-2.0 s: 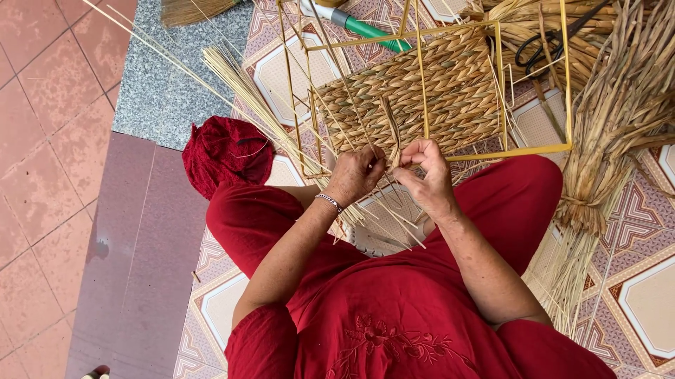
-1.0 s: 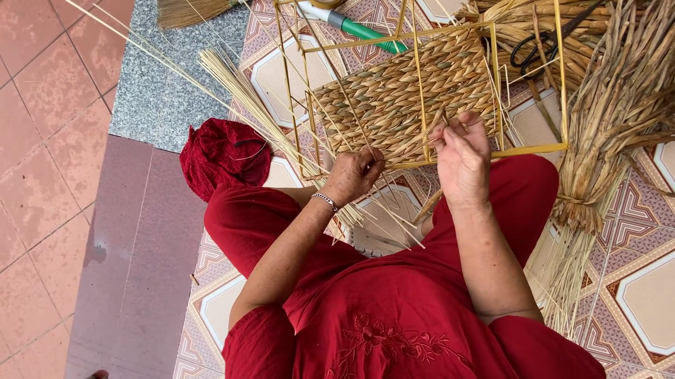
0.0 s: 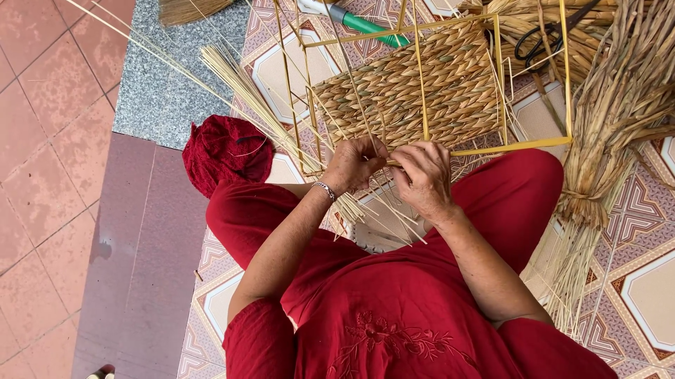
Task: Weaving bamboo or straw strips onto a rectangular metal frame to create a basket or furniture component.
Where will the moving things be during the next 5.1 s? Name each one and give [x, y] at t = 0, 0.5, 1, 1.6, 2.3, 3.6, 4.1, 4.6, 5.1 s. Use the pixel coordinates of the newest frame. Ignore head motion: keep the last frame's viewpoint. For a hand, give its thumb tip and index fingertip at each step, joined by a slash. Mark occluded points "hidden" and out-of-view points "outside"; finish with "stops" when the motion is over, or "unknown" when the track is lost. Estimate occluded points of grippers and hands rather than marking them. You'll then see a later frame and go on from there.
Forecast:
yellow metal basket frame with woven base: [416, 86] [419, 83] [419, 84] [419, 85] [418, 89] [414, 90] [411, 90] [413, 102] [413, 103]
dried straw strip: [392, 162] [392, 173] [393, 171] [388, 173] [412, 182] [398, 151] [397, 177] [398, 184] [398, 186]
left hand: [384, 161]/[384, 156] [386, 166]/[388, 159] [386, 162]/[385, 160] [380, 171]/[388, 156] [391, 176]/[390, 153] [391, 172]/[390, 154] [391, 170]/[394, 164] [308, 182]/[308, 181] [348, 193]/[337, 195]
right hand: [392, 168]/[393, 156] [388, 184]/[391, 174] [386, 182]/[392, 180] [390, 175]/[392, 175] [408, 180]/[402, 167] [402, 141]/[403, 135] [400, 174]/[403, 168] [403, 175]/[407, 173] [402, 176]/[407, 174]

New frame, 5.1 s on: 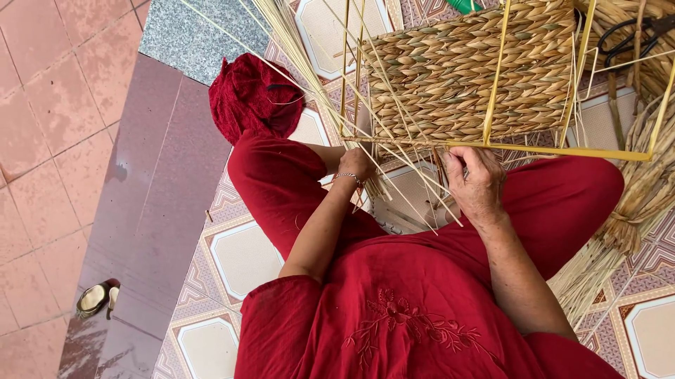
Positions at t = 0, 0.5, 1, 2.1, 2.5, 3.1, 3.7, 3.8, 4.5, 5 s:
yellow metal basket frame with woven base: [483, 74] [486, 72] [496, 69] [492, 60] [499, 54] [497, 60] [488, 62] [487, 64] [482, 79] [483, 76]
dried straw strip: [440, 164] [441, 163] [443, 163] [438, 163] [438, 158] [454, 157] [451, 168] [453, 165] [453, 172] [453, 172]
thin bamboo stick: [332, 132] [319, 192] [177, 353] [420, 25] [448, 32] [402, 60] [430, 60] [430, 61] [437, 78] [439, 76]
left hand: [374, 161]/[362, 162] [312, 211]/[313, 220] [135, 286]/[126, 287] [426, 7]/outside [446, 108]/[440, 105] [445, 139]/[441, 125] [444, 133]/[445, 121] stops
right hand: [447, 154]/[453, 154] [448, 153]/[454, 152] [449, 151]/[457, 149] [446, 155]/[449, 150] [456, 160]/[455, 157] [478, 133]/[463, 134] [448, 158]/[451, 151] [449, 166]/[454, 161] [418, 198]/[424, 197] [408, 206]/[411, 207]

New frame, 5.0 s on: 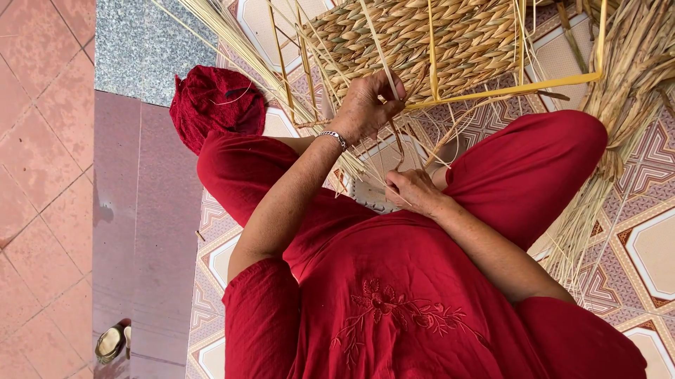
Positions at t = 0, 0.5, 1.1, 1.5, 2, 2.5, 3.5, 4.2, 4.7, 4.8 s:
yellow metal basket frame with woven base: [422, 40] [423, 34] [424, 29] [422, 26] [424, 19] stops
dried straw strip: [399, 142] [399, 142] [399, 142] [399, 142] [402, 138] [402, 135] [426, 97] [411, 116] [419, 101] [422, 100]
thin bamboo stick: [380, 51] [383, 43] [370, 36] [354, 34] [356, 23] [366, 15] [370, 1] [404, 14] [382, 6] [382, 4]
left hand: [403, 104]/[400, 97] [401, 108]/[399, 98] [401, 107]/[397, 97] [398, 107]/[400, 106] [396, 105]/[395, 104] [397, 104]/[391, 109] [400, 120]/[398, 96] [404, 117]/[408, 113] [405, 116]/[400, 95] [410, 115]/[404, 93]
right hand: [389, 187]/[393, 187] [419, 186]/[421, 182] [419, 179]/[418, 184] [410, 142]/[413, 133] [397, 128]/[405, 125] [395, 130]/[392, 128] [422, 99]/[422, 93] [413, 123]/[423, 112] [420, 100]/[421, 99] [420, 94]/[423, 94]

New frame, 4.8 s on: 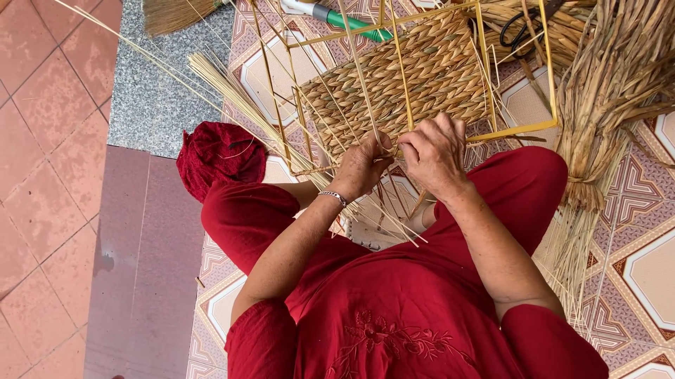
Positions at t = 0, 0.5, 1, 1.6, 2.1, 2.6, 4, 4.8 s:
yellow metal basket frame with woven base: [401, 80] [398, 83] [398, 89] [398, 99] [397, 89] [401, 87] [401, 85] [403, 81]
thin bamboo stick: [361, 74] [393, 80] [349, 103] stops
thin bamboo stick: hidden hidden hidden [303, 168] [298, 219] hidden [390, 75] [362, 65]
left hand: [393, 160]/[386, 141] [390, 161]/[395, 154] [322, 157]/[319, 136] [329, 203]/[327, 203] [299, 232]/[304, 226] outside [392, 129]/[390, 129] [385, 128]/[381, 124]
right hand: [401, 142]/[403, 142] [405, 163]/[409, 155] [398, 161]/[395, 162] [408, 156]/[405, 161] [405, 153]/[403, 157] [402, 150]/[399, 153] [394, 163]/[395, 158] [397, 162]/[397, 157]

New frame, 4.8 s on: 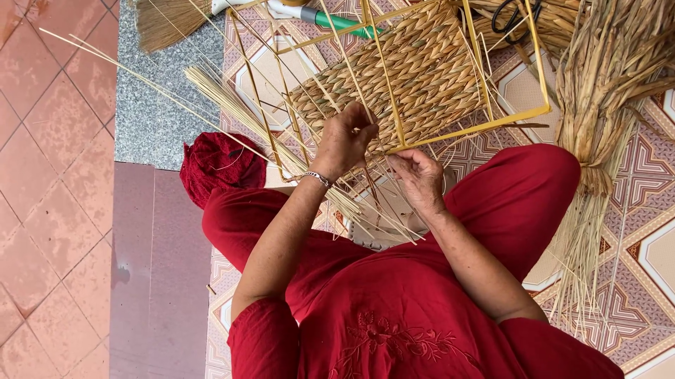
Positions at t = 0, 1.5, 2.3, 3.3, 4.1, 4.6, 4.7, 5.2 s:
yellow metal basket frame with woven base: [390, 78] [386, 79] [392, 83] [389, 78] [383, 78] [381, 85] [379, 88] [385, 83]
thin bamboo stick: [348, 65] [258, 79] [344, 79] [236, 70] [270, 63] [187, 168] [193, 192] [340, 62]
long dried straw strip: [490, 128] [482, 125] [412, 205] [397, 189] [486, 45] [351, 67] [355, 85] [408, 154]
left hand: [375, 126]/[372, 122] [371, 155]/[370, 152] [388, 157]/[383, 155] [386, 154]/[384, 150] [388, 156]/[386, 149] [387, 156]/[388, 150] [387, 158]/[390, 152] [390, 161]/[391, 152]
right hand: [392, 159]/[392, 154] [506, 124]/[498, 128] [418, 205]/[406, 209] [399, 198]/[394, 194] [498, 73]/[475, 76] [316, 7]/[329, 2] [300, 40]/[301, 11] [416, 147]/[416, 151]

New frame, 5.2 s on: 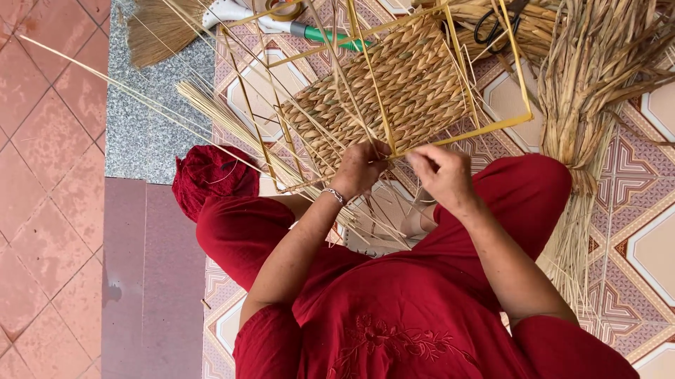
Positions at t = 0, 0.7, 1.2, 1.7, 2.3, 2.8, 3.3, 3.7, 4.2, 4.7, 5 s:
thin bamboo stick: [337, 68] [358, 75] [370, 68] [439, 68] [347, 70] [367, 72] [380, 67] [455, 73] [394, 66] [377, 65] [374, 63]
long dried straw strip: [406, 156] [405, 184] [395, 84] [338, 69] [336, 87] [404, 174] [476, 120] [445, 97] [433, 150] [454, 134] [442, 93]
left hand: [388, 164]/[389, 155] [384, 162]/[383, 157] [388, 163]/[381, 154] [384, 159]/[385, 154] [386, 168]/[383, 148] [389, 168]/[388, 160] [391, 163]/[391, 153] [390, 162]/[399, 154] [390, 163]/[390, 147] [388, 161]/[369, 139] [387, 161]/[381, 145]
right hand: [413, 150]/[413, 153] [422, 204]/[427, 206] [400, 50]/[394, 56] [312, 63]/[321, 69] [394, 175]/[397, 166] [413, 177]/[415, 189] [522, 68]/[483, 67] [454, 131]/[443, 146] [404, 176]/[407, 174] [450, 110]/[435, 120] [455, 30]/[432, 43]

